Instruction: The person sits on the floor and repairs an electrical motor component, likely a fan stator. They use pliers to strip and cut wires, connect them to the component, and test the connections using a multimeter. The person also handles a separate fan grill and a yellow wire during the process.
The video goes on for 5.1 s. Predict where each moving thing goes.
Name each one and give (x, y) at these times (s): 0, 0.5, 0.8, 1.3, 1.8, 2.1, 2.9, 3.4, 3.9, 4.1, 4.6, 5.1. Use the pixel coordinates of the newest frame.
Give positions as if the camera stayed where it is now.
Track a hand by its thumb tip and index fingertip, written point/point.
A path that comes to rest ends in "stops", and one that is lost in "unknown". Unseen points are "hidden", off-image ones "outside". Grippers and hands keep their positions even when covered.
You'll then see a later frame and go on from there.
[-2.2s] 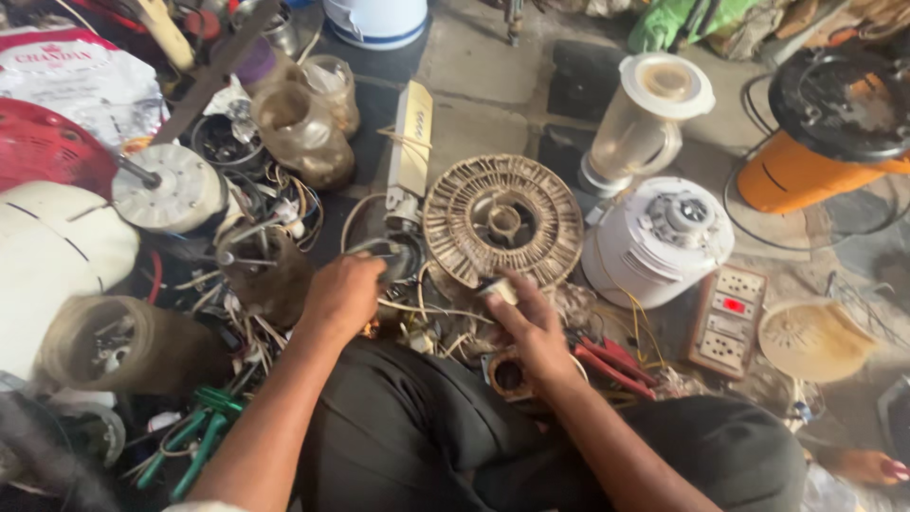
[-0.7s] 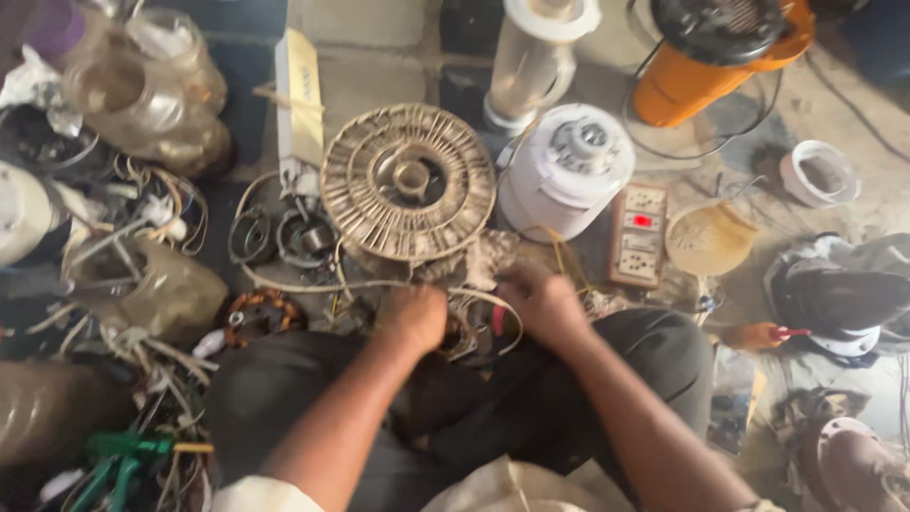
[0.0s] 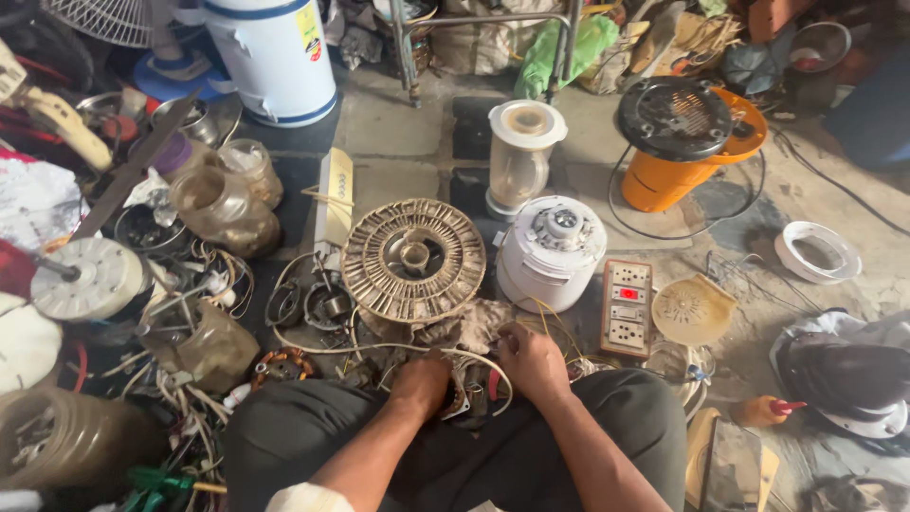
metal motor stator with windings: (455, 387) (439, 328) (434, 307) (446, 292) (420, 266) (415, 261) (422, 263) (426, 265) (406, 263) (410, 265) (415, 266) (397, 266)
thin yellow wire: (547, 316) (547, 316) (547, 316) (547, 316) hidden hidden (543, 309) (523, 304) (517, 301) (519, 299) (512, 302) (503, 305)
left hand: (438, 378)/(444, 371) (419, 321)/(425, 306) (427, 305)/(436, 288) (420, 298)/(432, 270) (410, 280)/(407, 276) (397, 270)/(394, 268) (406, 274)/(398, 264) (390, 275)/(396, 267) (399, 277)/(394, 255) (391, 264)/(392, 258) (408, 274)/(403, 264) (330, 259)/(328, 259)
right hand: (500, 343)/(501, 331) (506, 325)/(505, 314) (482, 334)/(479, 297) (441, 333)/(466, 268) (440, 303)/(434, 244) (445, 296)/(428, 240) (530, 318)/(534, 293) (521, 327)/(521, 304) (519, 330)/(518, 309) (520, 333)/(518, 313) (450, 294)/(452, 260) (410, 281)/(407, 259)

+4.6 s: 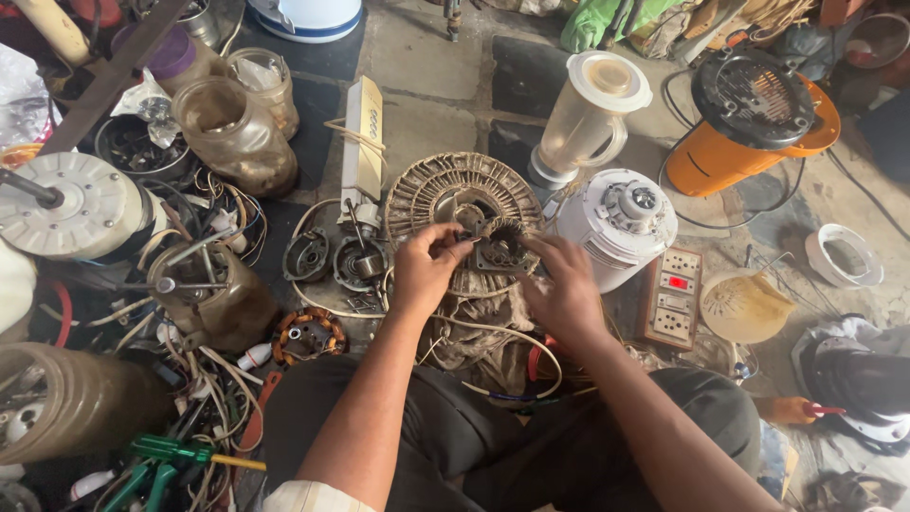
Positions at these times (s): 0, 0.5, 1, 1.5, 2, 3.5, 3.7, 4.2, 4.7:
metal motor stator with windings: (502, 246) (489, 244) (483, 244) (485, 247) (466, 237) (484, 244) (490, 245) (488, 242) (498, 248)
thin yellow wire: (580, 292) (587, 300) hidden hidden hidden (537, 238) (532, 240) (523, 242) (525, 251)
left hand: (468, 248)/(462, 235) (379, 218)/(375, 218) (469, 253)/(457, 230) (518, 282)/(466, 210) (499, 260)/(453, 215) (503, 267)/(476, 206) (492, 213)/(491, 207) (488, 212)/(488, 205) (519, 240)/(515, 230)
right hand: (519, 278)/(528, 240) (476, 258)/(475, 232) (495, 217)/(504, 212) (510, 216)/(498, 222) (537, 241)/(538, 219) (537, 236)/(529, 239) (533, 235)/(526, 240) (527, 241)/(530, 234) (534, 244)/(534, 243)

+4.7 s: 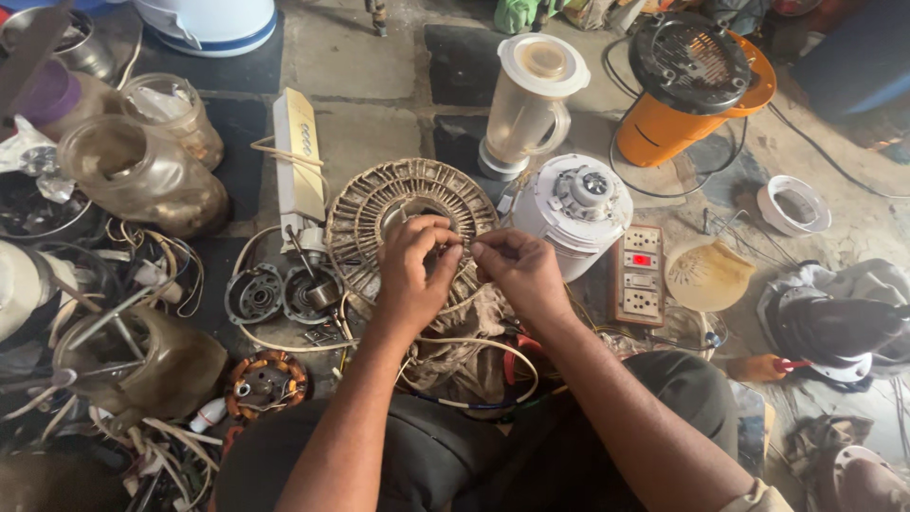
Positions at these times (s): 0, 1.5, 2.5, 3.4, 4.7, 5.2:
left hand: (459, 248)/(452, 238) (450, 255)/(443, 244) (414, 239)/(412, 219) (425, 232)/(420, 230) unknown
right hand: (477, 248)/(477, 246) (464, 254)/(466, 236) (474, 258)/(480, 252) (475, 280)/(476, 279) unknown

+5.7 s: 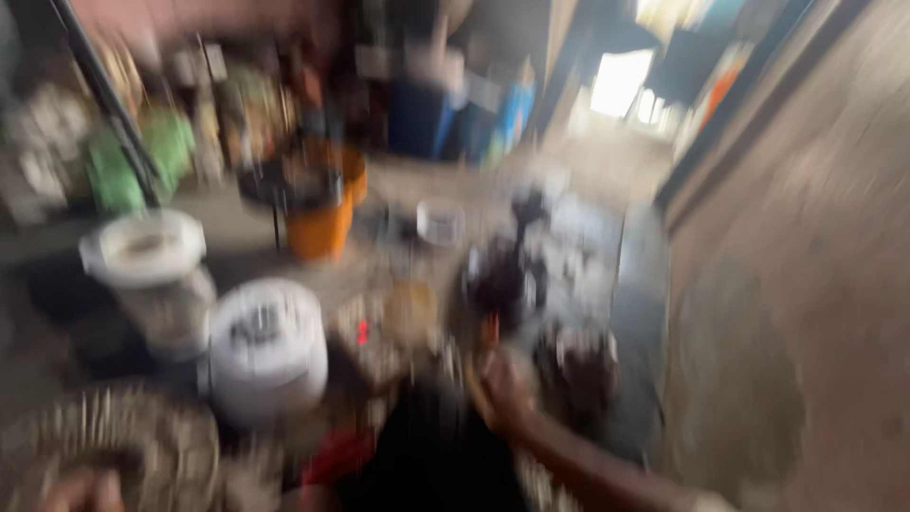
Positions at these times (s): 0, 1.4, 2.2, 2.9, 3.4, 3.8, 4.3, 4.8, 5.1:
thin yellow wire: hidden (268, 432) (105, 502) (113, 479) (154, 459) (135, 480) (141, 488) (145, 498) (148, 494)
right hand: (513, 338)/(503, 355) (454, 278)/(445, 249) (103, 511)/(97, 483) (113, 485)/(102, 463) (168, 461)/(161, 449) (143, 477)/(136, 466) (146, 490)/(137, 470) (140, 501)/(151, 489) (137, 492)/(152, 486)

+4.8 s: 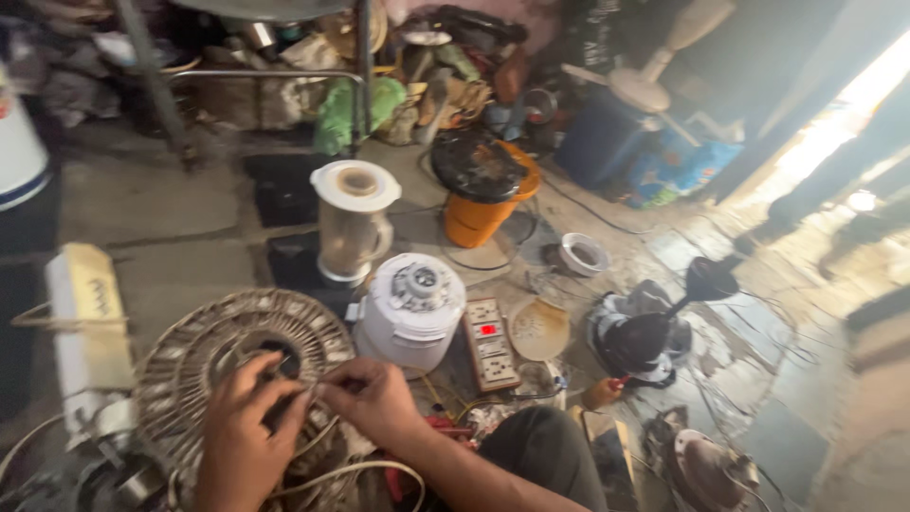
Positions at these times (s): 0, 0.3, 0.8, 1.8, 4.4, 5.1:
metal motor stator with windings: (282, 405) (286, 406) (284, 407) (291, 405) hidden (240, 420)
orange appliance with black round base: (483, 185) (483, 185) (483, 185) (483, 185) (608, 296) (600, 293)
beige plastic juicer strainer: (539, 329) (539, 329) (539, 329) (539, 329) (539, 329) (586, 359)
thin yellow wire: (318, 391) (320, 389) (323, 391) (324, 391) hidden (432, 398)
left hand: (304, 400)/(294, 387) (303, 400)/(296, 388) (310, 400)/(297, 375) (314, 399)/(307, 383) (263, 369)/(245, 360) (189, 397)/(168, 389)
right hand: (321, 392)/(327, 386) (322, 383)/(329, 385) (323, 383)/(325, 386) (333, 400)/(330, 385) (630, 326)/(620, 329) (563, 388)/(566, 369)

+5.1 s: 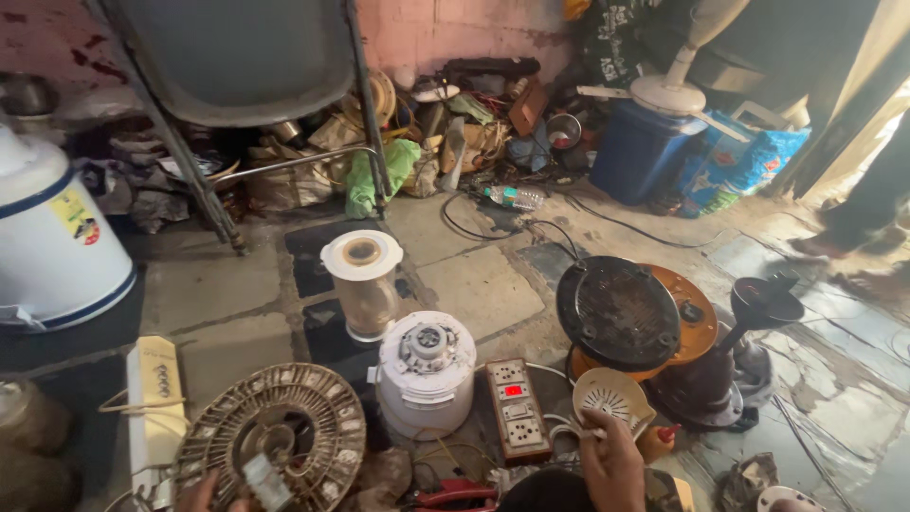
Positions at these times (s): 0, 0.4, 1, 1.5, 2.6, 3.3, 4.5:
metal motor stator with windings: (267, 481) (277, 477) (259, 490) (259, 483) (248, 491) (242, 490) (251, 483)
thin yellow wire: (452, 455) (452, 455) (452, 455) (452, 455) (452, 455) (424, 438) (410, 439)
left hand: (220, 462)/(206, 454) (243, 483)/(235, 474) (223, 505)/(219, 492) (233, 503)/(221, 490) (236, 503)/(224, 490) (250, 486)/(236, 481) (265, 507)/(245, 505)
right hand: (583, 438)/(585, 416) (486, 457)/(477, 430) (483, 458)/(475, 435) (478, 448)/(473, 431) (324, 450)/(328, 450) (418, 460)/(417, 440) (395, 476)/(396, 455)

